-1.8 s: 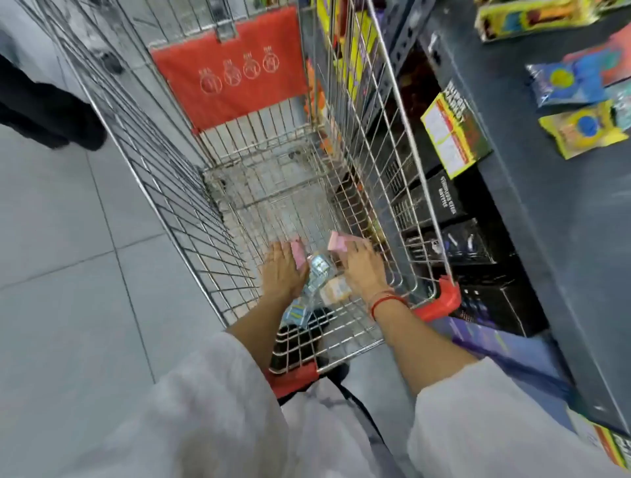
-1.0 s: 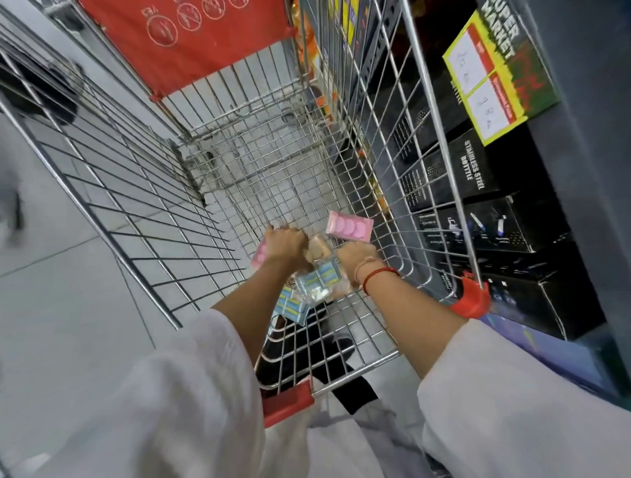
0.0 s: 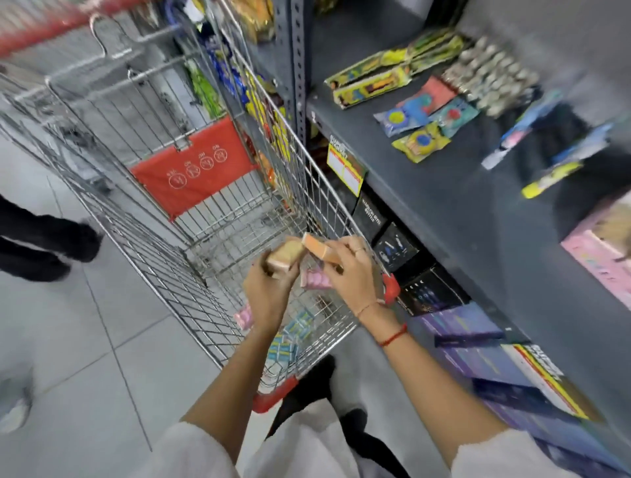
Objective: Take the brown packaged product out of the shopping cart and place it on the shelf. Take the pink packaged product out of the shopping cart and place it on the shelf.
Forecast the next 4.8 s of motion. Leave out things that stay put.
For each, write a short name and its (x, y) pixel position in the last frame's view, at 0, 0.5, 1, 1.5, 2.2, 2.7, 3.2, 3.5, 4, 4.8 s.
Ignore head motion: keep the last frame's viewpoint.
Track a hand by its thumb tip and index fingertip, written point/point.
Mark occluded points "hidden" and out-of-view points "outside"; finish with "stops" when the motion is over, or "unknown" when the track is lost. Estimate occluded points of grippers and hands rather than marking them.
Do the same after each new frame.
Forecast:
brown packaged product: (285, 255) (461, 175) outside outside outside stops
brown packaged product: (320, 248) (581, 199) outside outside outside stops
pink packaged product: (244, 317) (244, 317) (244, 317) (244, 317) (244, 317) (244, 317) (244, 317) (259, 301) (269, 296) (271, 233)
pink packaged product: (317, 280) (317, 280) (317, 280) (317, 280) (317, 280) (317, 280) (312, 278) (316, 282) (316, 283) (317, 220)
left hand: (303, 260)/(276, 249) (472, 197)/(443, 158) outside (623, 239)/(623, 226) (521, 201)/(528, 181) (284, 252)/(279, 235) (272, 292)/(263, 277) (264, 319)/(243, 301) (269, 308)/(254, 302) (287, 242)/(268, 240)
right hand: (327, 261)/(326, 246) (562, 228)/(555, 207) outside outside (567, 225)/(579, 207) (326, 242)/(323, 234) (307, 282)/(311, 267) (311, 287)/(314, 275) (314, 288)/(326, 274) (305, 237)/(326, 219)

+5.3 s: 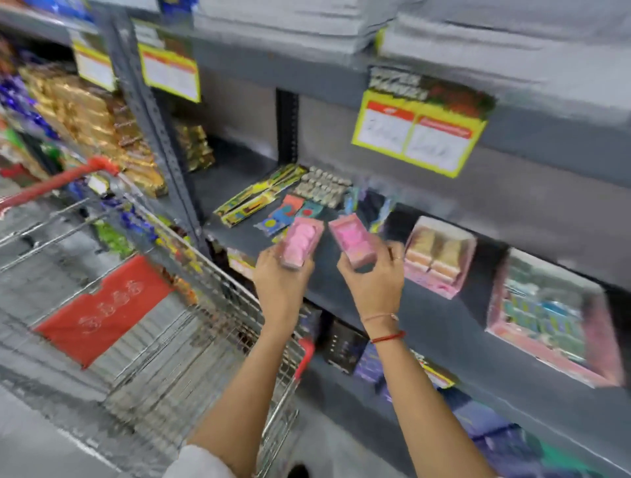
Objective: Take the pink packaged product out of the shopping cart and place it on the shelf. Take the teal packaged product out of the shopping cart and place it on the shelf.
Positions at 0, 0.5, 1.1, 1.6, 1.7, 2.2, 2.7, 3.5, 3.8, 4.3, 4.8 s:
pink packaged product: (300, 241) (426, 239) (428, 233) stops
pink packaged product: (353, 239) (457, 258) (452, 243) stops
teal striped packet: (230, 463) (230, 463) (230, 463) (230, 463) (230, 463) (230, 463) (230, 463) (233, 467) (237, 468) (233, 472) (228, 477)
teal striped packet: (245, 430) (245, 430) (245, 430) (245, 430) (245, 430) (245, 430) (245, 430) (244, 436) (246, 439) (249, 446) (250, 443)
left hand: (309, 260)/(288, 244) (432, 248)/(414, 251) (420, 249)/(415, 240) (411, 262)/(428, 226) (410, 259)/(427, 228) (395, 260)/(397, 230) (218, 340)/(202, 320) (226, 461)/(231, 438) (229, 477)/(227, 448) outside/(223, 466) (225, 476)/(226, 467)
right hand: (345, 258)/(367, 241) (443, 256)/(469, 260) (456, 268)/(458, 243) (446, 273)/(453, 243) (447, 270)/(451, 236) (423, 265)/(427, 235) (236, 317)/(229, 300) (252, 420)/(244, 416) (248, 420)/(239, 416) (253, 430)/(238, 417) (252, 421)/(247, 419)

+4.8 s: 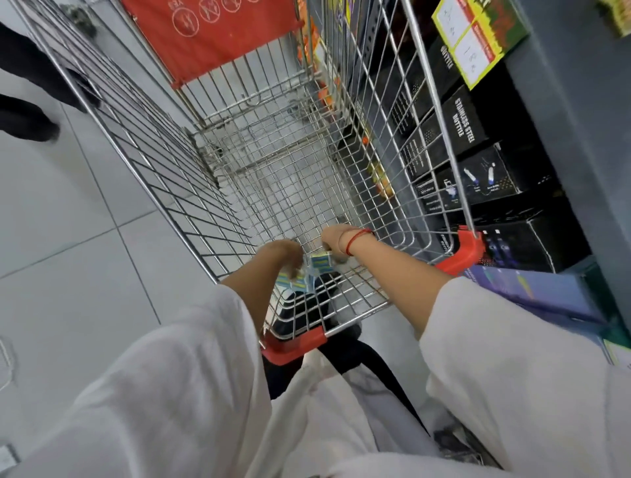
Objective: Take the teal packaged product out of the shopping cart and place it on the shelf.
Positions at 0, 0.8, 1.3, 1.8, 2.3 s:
teal striped packet: (294, 280) (433, 249) hidden outside outside
teal striped packet: (322, 262) (503, 202) outside outside outside
left hand: (292, 276)/(293, 266) (385, 194)/(391, 209) outside outside outside
right hand: (334, 248)/(328, 240) (472, 195)/(476, 184) outside outside outside

